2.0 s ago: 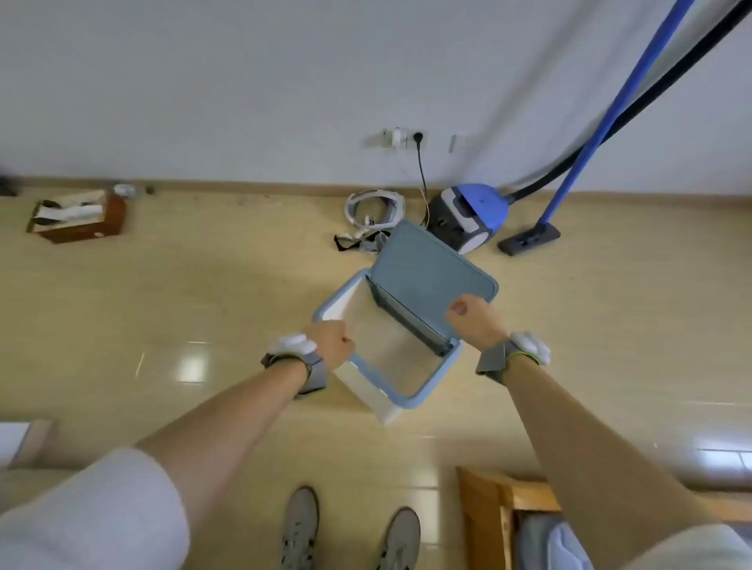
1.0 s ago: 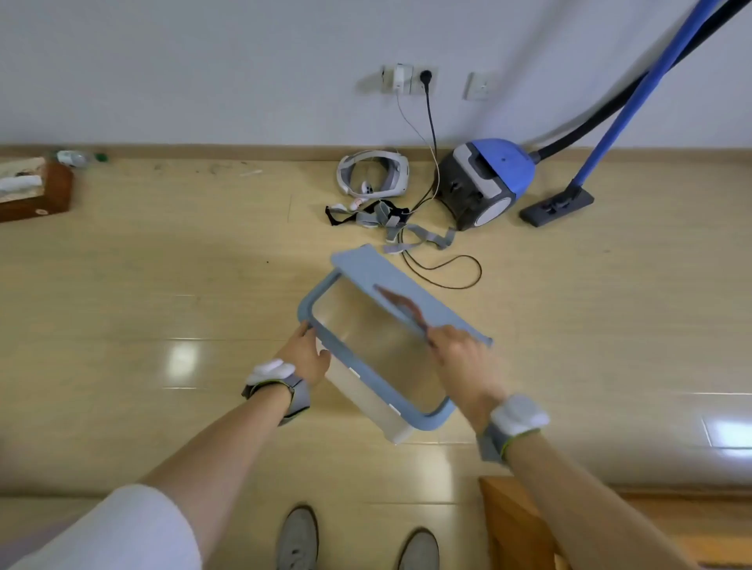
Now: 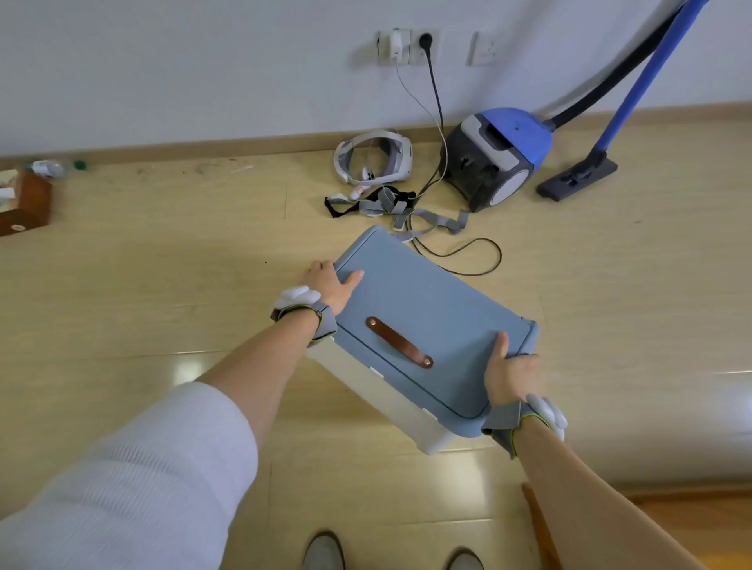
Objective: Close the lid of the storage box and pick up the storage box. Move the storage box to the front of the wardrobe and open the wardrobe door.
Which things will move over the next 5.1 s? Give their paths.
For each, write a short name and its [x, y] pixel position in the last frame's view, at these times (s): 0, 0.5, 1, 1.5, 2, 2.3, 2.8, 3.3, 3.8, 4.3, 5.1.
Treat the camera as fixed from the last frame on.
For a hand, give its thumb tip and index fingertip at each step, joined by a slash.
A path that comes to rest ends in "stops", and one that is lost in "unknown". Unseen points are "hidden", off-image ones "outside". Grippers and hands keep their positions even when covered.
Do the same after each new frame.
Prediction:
white storage box with blue lid: [421, 341] [402, 344] hidden hidden hidden hidden hidden hidden hidden hidden hidden
left hand: [359, 270]/[331, 279] [317, 254]/[290, 282] unknown
right hand: [504, 334]/[518, 368] [506, 302]/[526, 338] outside/[579, 192] unknown

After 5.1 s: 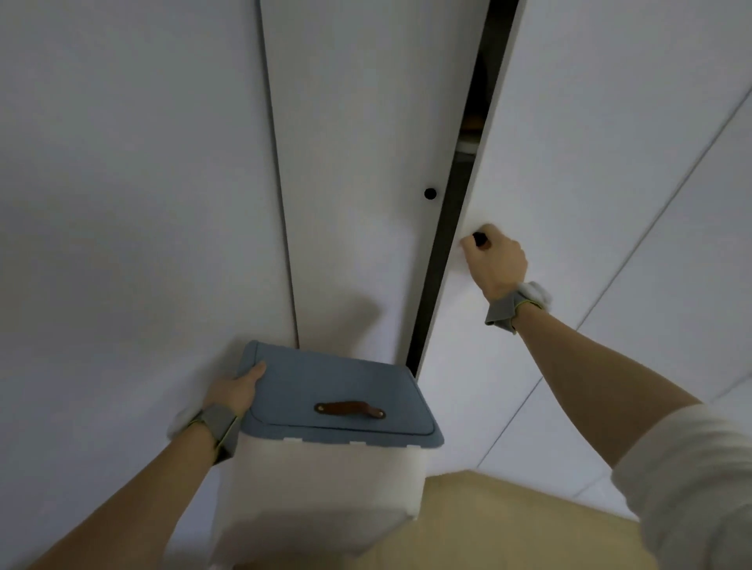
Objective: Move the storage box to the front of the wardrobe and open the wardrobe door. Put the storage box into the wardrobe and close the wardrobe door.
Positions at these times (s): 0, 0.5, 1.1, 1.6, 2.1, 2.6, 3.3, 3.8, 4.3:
white storage box with blue lid: [331, 441] [338, 441] [414, 445] [400, 428] [424, 392] [451, 377] [453, 356] [460, 358] [461, 354]
white wardrobe door with black knob: [570, 223] [609, 273] [717, 318] [481, 378] stops
left hand: [271, 365]/[250, 385] [297, 357]/[273, 368] [380, 347]/[359, 362] [374, 347]/[361, 364] [377, 359]/[383, 382] [418, 391]/[419, 416] [450, 385]/[449, 391] [463, 385]/[464, 396] [459, 385]/[453, 393]
right hand: [470, 237]/[476, 248] [595, 320]/[592, 337] outside/[737, 437] [498, 412]/[506, 435] [479, 345]/[500, 365] [466, 341]/[481, 345] [460, 329]/[468, 325] [461, 330]/[469, 325] [463, 345]/[470, 338]

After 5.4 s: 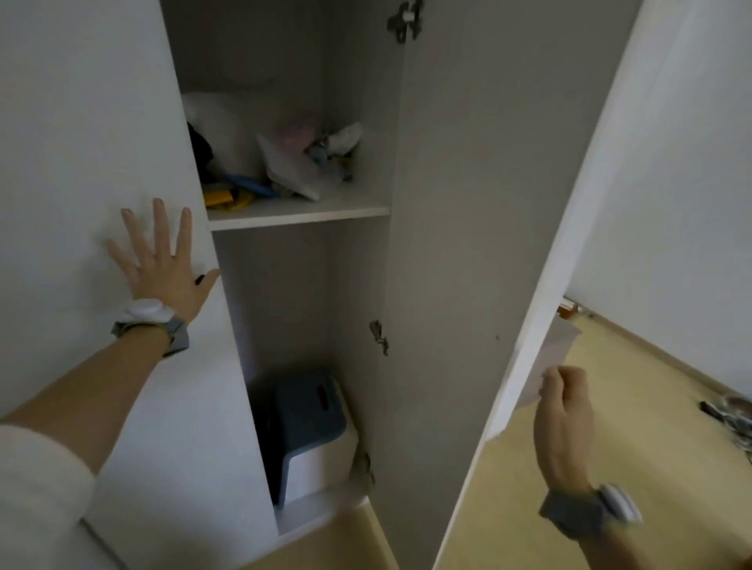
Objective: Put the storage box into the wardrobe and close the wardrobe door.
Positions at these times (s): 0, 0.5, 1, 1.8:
white wardrobe door with black knob: [482, 259] [452, 241] [335, 243] [326, 220]
left hand: [220, 279]/[184, 216] [201, 285]/[170, 226] [198, 283]/[171, 222] [195, 286]/[170, 223]
right hand: [553, 369]/[537, 376] [498, 339]/[481, 325] [286, 327]/[294, 332] [235, 277]/[247, 279]

